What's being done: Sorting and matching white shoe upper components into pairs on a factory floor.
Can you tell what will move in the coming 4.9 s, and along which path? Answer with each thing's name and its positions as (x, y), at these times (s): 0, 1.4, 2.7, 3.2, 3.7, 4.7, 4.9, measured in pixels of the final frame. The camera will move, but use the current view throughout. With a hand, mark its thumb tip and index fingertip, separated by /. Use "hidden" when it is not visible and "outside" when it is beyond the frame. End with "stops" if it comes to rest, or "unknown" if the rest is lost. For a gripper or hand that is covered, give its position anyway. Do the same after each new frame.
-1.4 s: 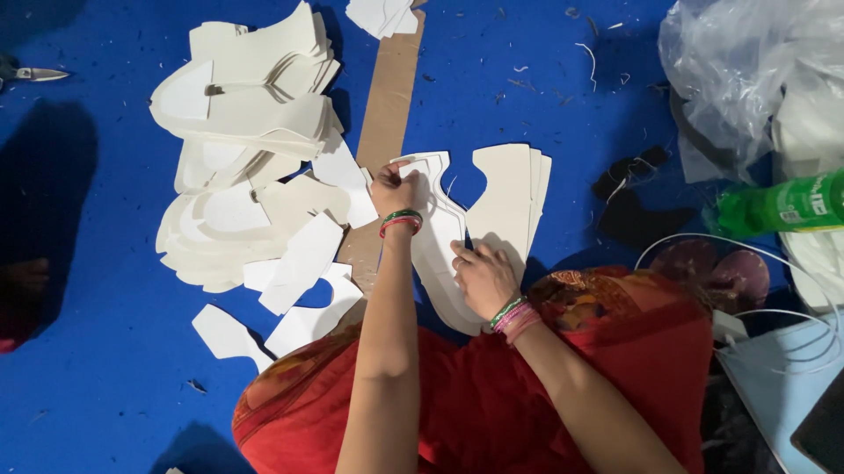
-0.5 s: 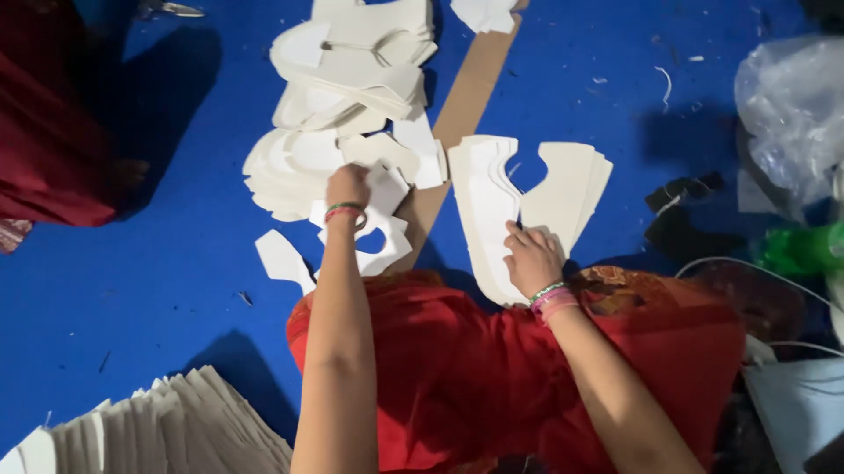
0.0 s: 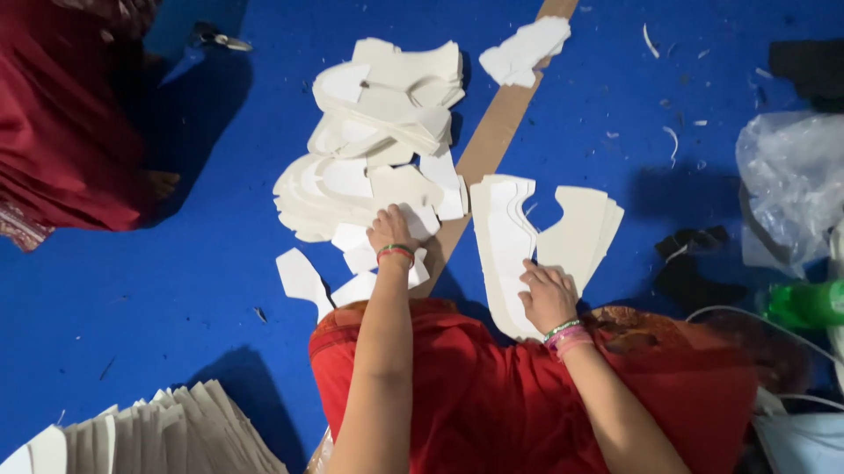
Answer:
white curved side panel: (413, 221) (415, 185) (528, 271) (536, 267) (547, 264) (530, 260) (527, 261)
left hand: (411, 236)/(393, 211) (394, 178)/(386, 164) (442, 132)/(398, 69) (407, 66)/(378, 28) (530, 281)/(529, 248) (392, 201)/(373, 178) (153, 245)/(75, 247)
right hand: (523, 295)/(522, 282) (527, 297)/(527, 283) (545, 270)/(546, 259) (546, 283)/(553, 268) (546, 273)/(549, 256) (536, 271)/(541, 248) (532, 269)/(534, 241)

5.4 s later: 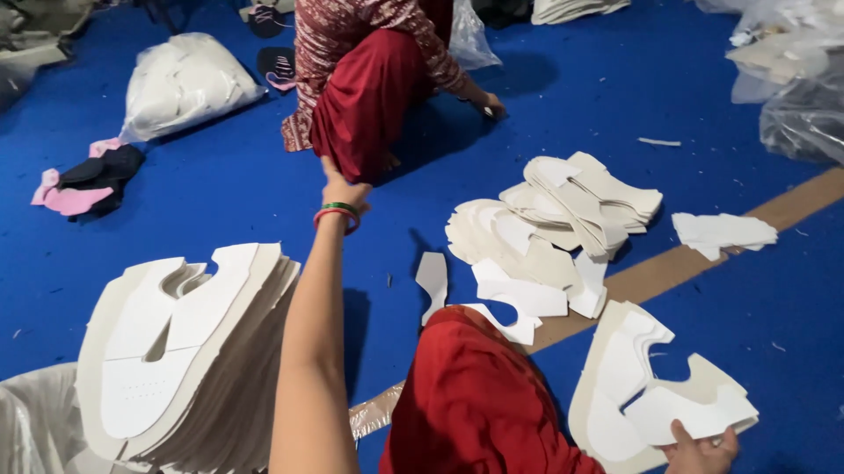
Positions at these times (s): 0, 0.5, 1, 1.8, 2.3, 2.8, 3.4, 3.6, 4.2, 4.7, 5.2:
white curved side panel: (686, 412) (751, 449) (736, 422) (687, 410) (688, 414) (684, 414) (688, 412) (685, 407) (678, 409) (672, 416) (672, 408)
left hand: (363, 187)/(315, 158) (397, 145)/(370, 117) (598, 415)/(612, 387) (599, 470)/(636, 432) (602, 453)/(634, 435) (604, 468)/(638, 436) (617, 445)/(650, 423) (616, 447)/(646, 426) (609, 438)/(638, 426) (609, 442)/(637, 429) (610, 398)/(625, 400)
right hand: (678, 429)/(728, 424) (752, 447)/(742, 426) (717, 445)/(726, 434) (680, 422)/(698, 416) (679, 425)/(696, 420) (676, 426)/(693, 423) (682, 424)/(702, 417) (680, 421)/(706, 414) (701, 404)/(709, 389) (669, 391)/(705, 386) (636, 434)/(687, 408)

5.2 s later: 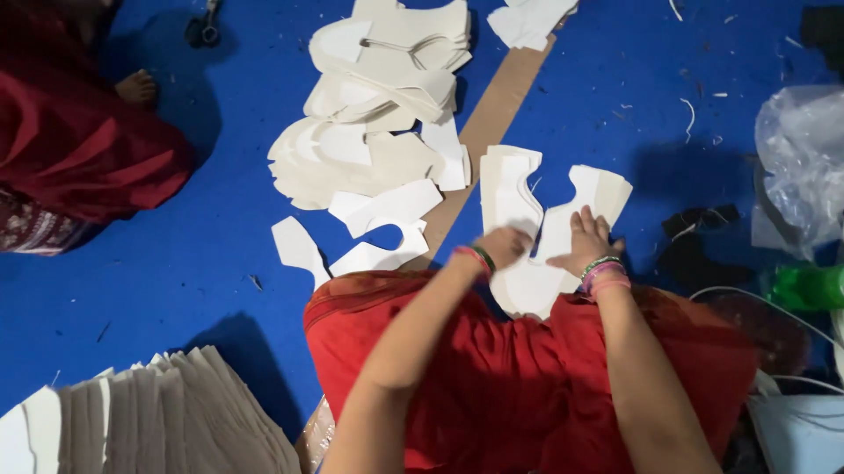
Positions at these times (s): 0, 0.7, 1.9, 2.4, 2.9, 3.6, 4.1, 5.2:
cream shoe upper with white toe patch: (363, 154) (363, 172) (534, 217) (528, 232) (563, 241) stops
white curved side panel: (444, 149) (444, 149) (557, 160) (552, 178) (570, 190) (590, 76) (501, 205) (521, 217)
left hand: (514, 251)/(527, 242) (346, 161)/(325, 156) (476, 228)/(467, 199) (460, 198)/(469, 181) (544, 169)/(550, 160) (562, 109)/(566, 91) (472, 189)/(479, 178) (515, 217)/(506, 202)
right hand: (549, 264)/(576, 213) (548, 284)/(577, 226) (563, 250)/(583, 227) (509, 296)/(525, 231) (508, 307)/(516, 243) (506, 308)/(518, 254) (540, 253)/(536, 248) (534, 283)/(533, 263)

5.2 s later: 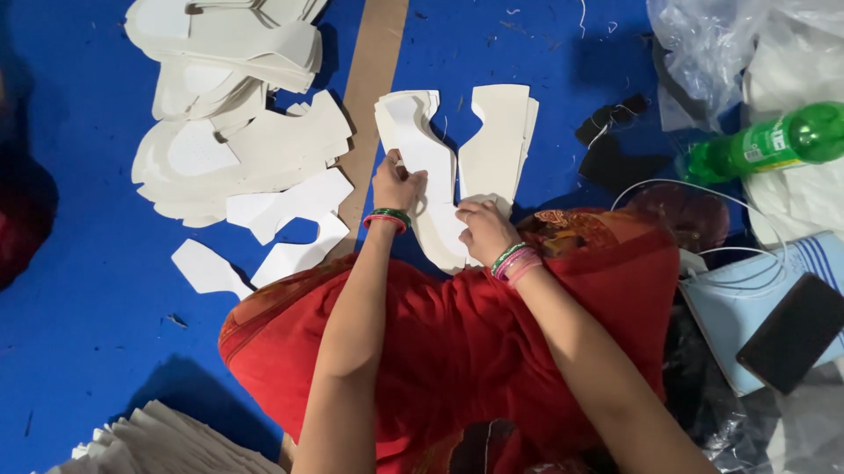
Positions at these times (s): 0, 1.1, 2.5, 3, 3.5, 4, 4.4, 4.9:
white curved side panel: (299, 255) (299, 255) (299, 255) (299, 255) (299, 255) (299, 255) (301, 248) (435, 212)
white curved side panel: (306, 200) (306, 200) (306, 200) (306, 200) (296, 229) (307, 223) (324, 198) (302, 153)
left hand: (422, 173)/(410, 159) (429, 166)/(409, 151) (423, 116)/(402, 95) (378, 155)/(379, 126) (335, 200)/(332, 197) (320, 220)/(307, 214) (329, 205)/(314, 195) (417, 172)/(398, 145)

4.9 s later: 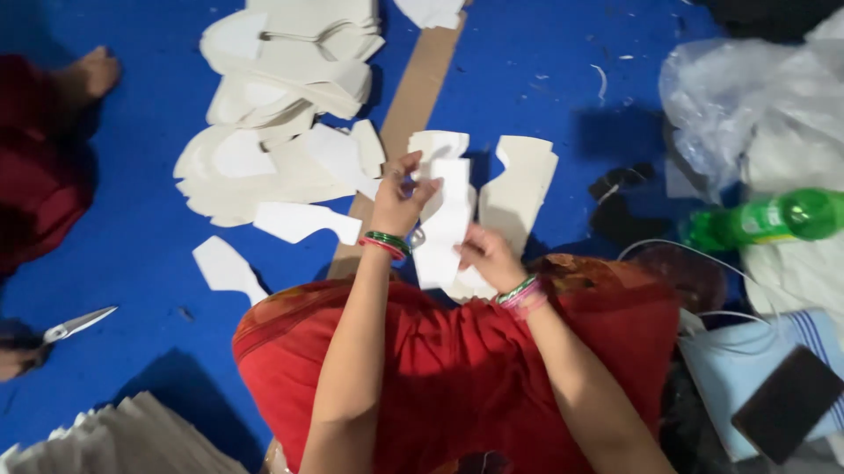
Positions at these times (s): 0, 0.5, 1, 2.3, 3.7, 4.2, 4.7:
white curved side panel: (444, 224) (499, 199) (498, 201) (493, 202) (489, 192) (501, 184) (513, 176)
left hand: (435, 184)/(420, 159) (470, 256)/(470, 246) (467, 257)/(470, 251) (476, 254)/(478, 228) (460, 270)/(482, 238) unknown
right hand: (459, 246)/(457, 233) (515, 200)/(520, 180) (513, 206)/(521, 190) (509, 206)/(517, 192) (510, 146)/(518, 138) outside (492, 159)/(494, 142)

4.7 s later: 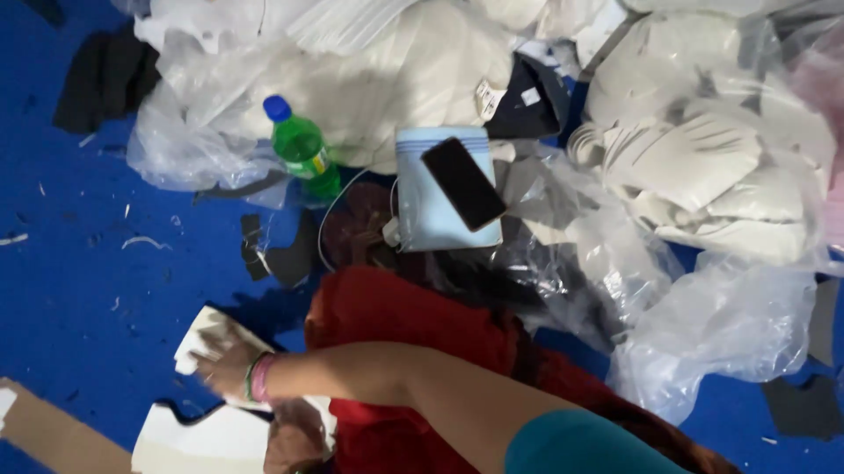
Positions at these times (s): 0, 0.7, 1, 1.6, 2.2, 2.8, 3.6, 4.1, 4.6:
cream shoe upper with white toe patch: outside outside outside outside outside outside outside outside (249, 388)
left hand: (320, 450)/(272, 423) (303, 426)/(274, 412) (299, 431)/(277, 420) (308, 427)/(281, 409) outside outside outside outside (215, 423)/(190, 439)
right hand: (215, 381)/(199, 370) (261, 372)/(249, 358) (285, 412)/(250, 375) (294, 395)/(259, 355) (303, 392)/(270, 361) (304, 395)/(273, 362) (313, 401)/(288, 368) (290, 410)/(271, 391) (271, 354)/(256, 333)

